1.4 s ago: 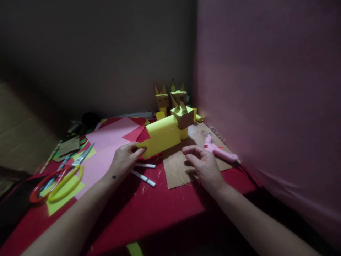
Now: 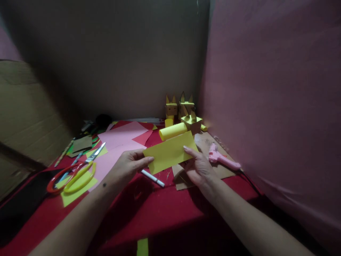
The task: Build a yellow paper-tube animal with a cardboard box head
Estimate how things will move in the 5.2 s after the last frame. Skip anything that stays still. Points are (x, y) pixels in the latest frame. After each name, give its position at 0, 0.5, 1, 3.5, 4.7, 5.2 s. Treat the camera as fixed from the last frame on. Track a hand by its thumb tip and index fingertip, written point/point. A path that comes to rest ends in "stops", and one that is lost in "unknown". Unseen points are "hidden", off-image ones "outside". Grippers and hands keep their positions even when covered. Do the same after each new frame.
yellow paper rectangle: (170, 152) (174, 155) (178, 157) (147, 173) (146, 180) (144, 182)
red and yellow scissors: (86, 162) (86, 162) (86, 162) (125, 183) hidden hidden
narrow yellow paper strip: (142, 248) (142, 248) outside (86, 149) stops
left hand: (155, 158)/(153, 163) (143, 204)/(147, 196) (136, 236)/(147, 226) (118, 201)/(131, 173) unknown
right hand: (183, 147)/(184, 142) (186, 147)/(188, 141) (188, 151)/(191, 143) (159, 152)/(151, 158) (157, 157)/(153, 166) (156, 157)/(153, 167)

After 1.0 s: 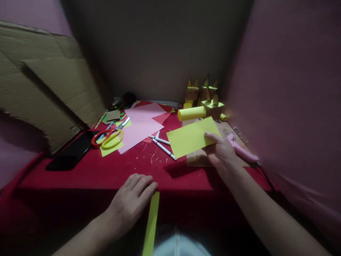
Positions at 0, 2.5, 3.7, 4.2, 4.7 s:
yellow paper rectangle: (193, 137) (164, 142) (163, 147) (161, 149) (160, 156)
red and yellow scissors: (116, 129) (146, 147) hidden hidden hidden
narrow yellow paper strip: (151, 224) (117, 118) stops
left hand: (151, 188)/(159, 183) (140, 159)/(151, 141) unknown
right hand: (204, 133)/(208, 126) (176, 127)/(170, 131) (174, 132)/(170, 138) stops

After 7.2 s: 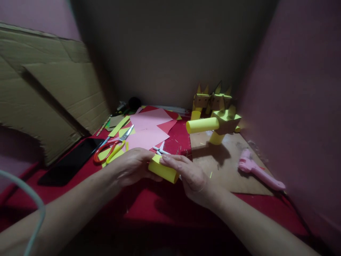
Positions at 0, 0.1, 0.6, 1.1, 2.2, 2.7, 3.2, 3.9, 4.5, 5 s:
yellow paper rectangle: (163, 169) (162, 169) (166, 156) (174, 152) (177, 142) (198, 146) (202, 141) (202, 142) (200, 140) (193, 141)
left hand: (162, 160)/(166, 163) (161, 159)/(166, 161) (163, 149)/(165, 155) (168, 148)/(172, 154) (171, 145)/(172, 148) (194, 144)/(190, 149) (200, 141)/(196, 143) (200, 140)/(196, 141) (195, 137)/(187, 140) (186, 138)/(176, 139)
right hand: (180, 171)/(163, 158) (180, 172)/(164, 159) (187, 162)/(183, 145) (181, 153)/(182, 159) (183, 152)/(184, 149) (229, 143)/(232, 138) (226, 146)/(227, 139) (234, 143)/(236, 137) (210, 149)/(218, 137) (211, 149)/(213, 147)

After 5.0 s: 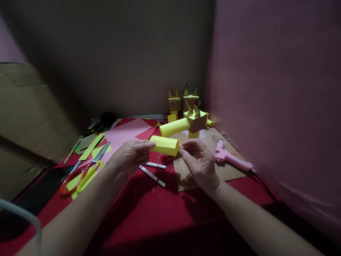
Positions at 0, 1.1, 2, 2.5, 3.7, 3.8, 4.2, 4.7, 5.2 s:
yellow paper rectangle: (165, 146) (172, 158) (167, 162) (166, 163) (167, 165) (166, 164) (162, 157) (163, 156) (166, 161)
left hand: (157, 145)/(149, 148) (157, 150)/(165, 147) (155, 154)/(165, 156) (156, 157)/(165, 155) (154, 158)/(164, 159) (154, 159)/(163, 158) (160, 156)/(160, 151) (157, 157)/(160, 151) (154, 158)/(162, 156)
right hand: (182, 150)/(183, 148) (180, 153)/(184, 153) (175, 160)/(173, 159) (177, 158)/(180, 161) (180, 155)/(182, 155) (181, 151)/(181, 150) (168, 166)/(165, 147) (177, 148)/(179, 150) (176, 155)/(178, 158)

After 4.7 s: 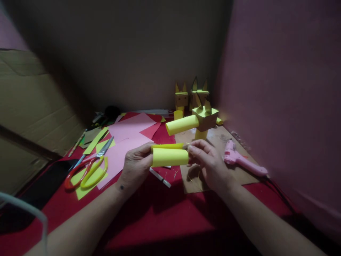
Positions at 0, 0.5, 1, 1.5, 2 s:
yellow paper rectangle: (170, 156) (173, 162) (175, 167) (179, 165) (194, 161)
left hand: (164, 156)/(167, 150) (160, 157)/(169, 156) (163, 160)/(174, 161) (168, 159)/(173, 157) (160, 149)/(165, 149)
right hand: (186, 149)/(187, 150) (184, 156)/(187, 158) (185, 150)/(187, 157) (188, 156)/(190, 155) (193, 156)/(194, 153)

